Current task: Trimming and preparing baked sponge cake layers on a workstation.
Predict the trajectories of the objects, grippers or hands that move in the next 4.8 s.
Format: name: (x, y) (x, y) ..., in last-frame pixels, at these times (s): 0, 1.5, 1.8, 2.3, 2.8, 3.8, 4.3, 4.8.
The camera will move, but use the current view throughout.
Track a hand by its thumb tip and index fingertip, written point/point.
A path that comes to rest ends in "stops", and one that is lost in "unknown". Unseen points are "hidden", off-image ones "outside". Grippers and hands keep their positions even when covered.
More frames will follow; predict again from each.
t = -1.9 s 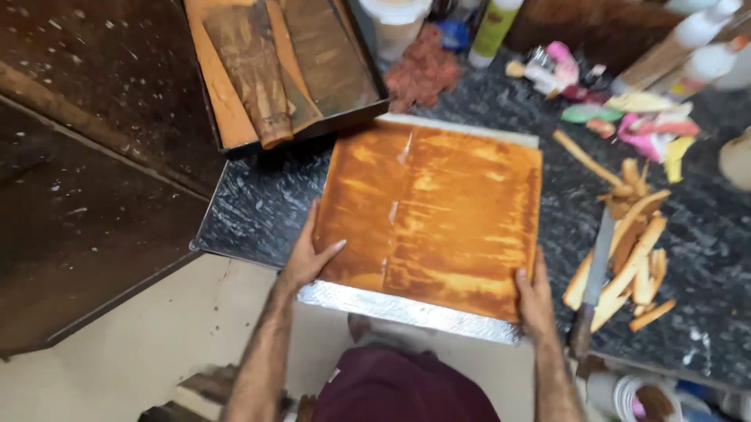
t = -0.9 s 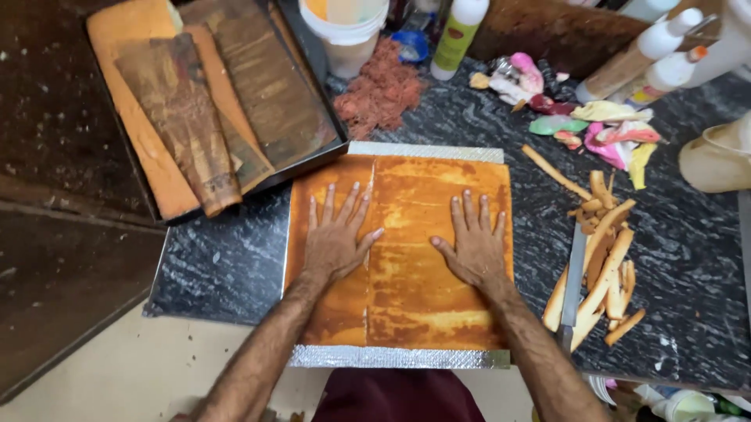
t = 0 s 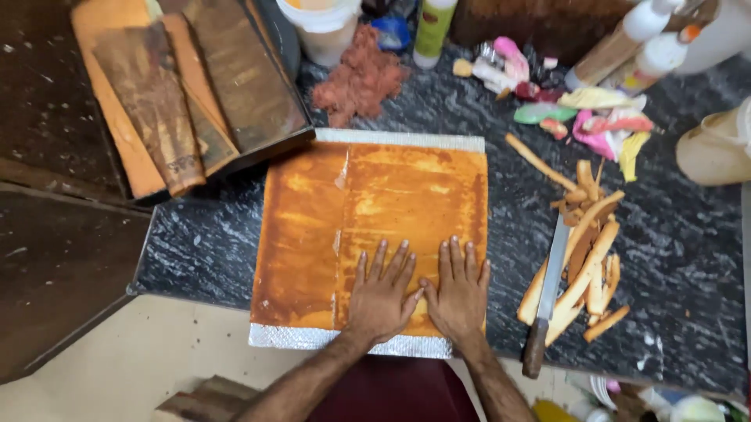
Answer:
black baking tray with sponge pieces and paper: (188, 84) (183, 93) (301, 191) (356, 208) (355, 233) (379, 242) (363, 248) (233, 205)
left hand: (419, 289)/(411, 252) (87, 326)/(119, 302) (123, 268)/(172, 244) (266, 295)/(265, 269) (270, 329)/(266, 300) unknown
right hand: (423, 279)/(448, 245) (250, 148)/(260, 149) (421, 221)/(415, 223) (498, 213)/(491, 221) (486, 234)/(480, 243) (506, 260)/(500, 261) (492, 250)/(488, 252) (407, 227)/(398, 209)

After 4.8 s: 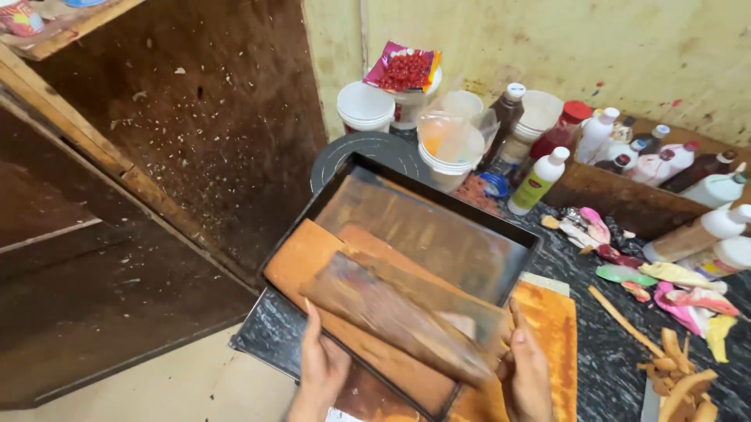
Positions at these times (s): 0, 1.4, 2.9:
sponge cake on foil board: (542, 346) (480, 357) (526, 413)
black baking tray with sponge pieces and paper: (399, 285) (382, 178) (382, 178)
long knife with wooden handle: (649, 404) outside outside
left hand: (311, 307)/(334, 288) (364, 353)/(348, 312) outside/(361, 417)
right hand: (523, 335)/(508, 317) outside outside

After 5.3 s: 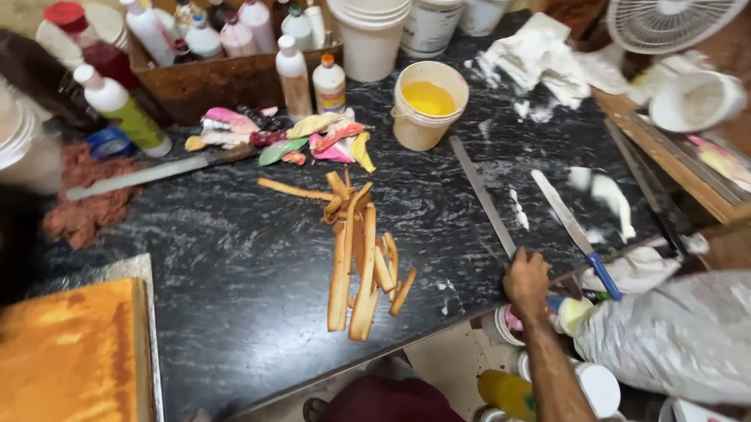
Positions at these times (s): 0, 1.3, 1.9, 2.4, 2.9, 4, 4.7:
long knife with red handle: (490, 211) (446, 246) (374, 222) (384, 229) hidden (300, 231) (342, 305)
pile of cake trimmings: (361, 252) (361, 252) (361, 252) (361, 252) (361, 252) (284, 268) (318, 350)
baking tray of cake scraps: hidden hidden hidden hidden hidden outside (337, 401)
right hand: (508, 263)/(523, 250) (462, 266)/(456, 255) (411, 228)/(405, 219) (394, 224)/(385, 216) (443, 268)/(439, 256) (352, 222)/(338, 219) (402, 294)/(388, 287)

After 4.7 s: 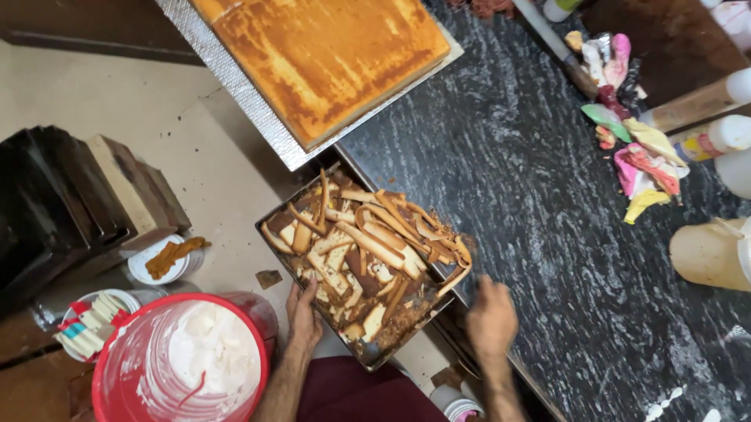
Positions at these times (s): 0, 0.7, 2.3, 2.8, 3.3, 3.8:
long knife with red handle: (452, 240) (399, 292) hidden (540, 62) stops
pile of cake trimmings: (411, 234) (329, 235) hidden hidden hidden hidden
baking tray of cake scraps: (356, 267) (302, 238) hidden hidden hidden hidden
reddish-brown shaggy cloth: (487, 6) (487, 6) (487, 6) (487, 6) outside outside
left hand: (313, 278)/(311, 266) (266, 244)/(267, 235) (328, 189)/(337, 167) unknown
right hand: (483, 297)/(482, 279) (442, 365)/(432, 340) unknown

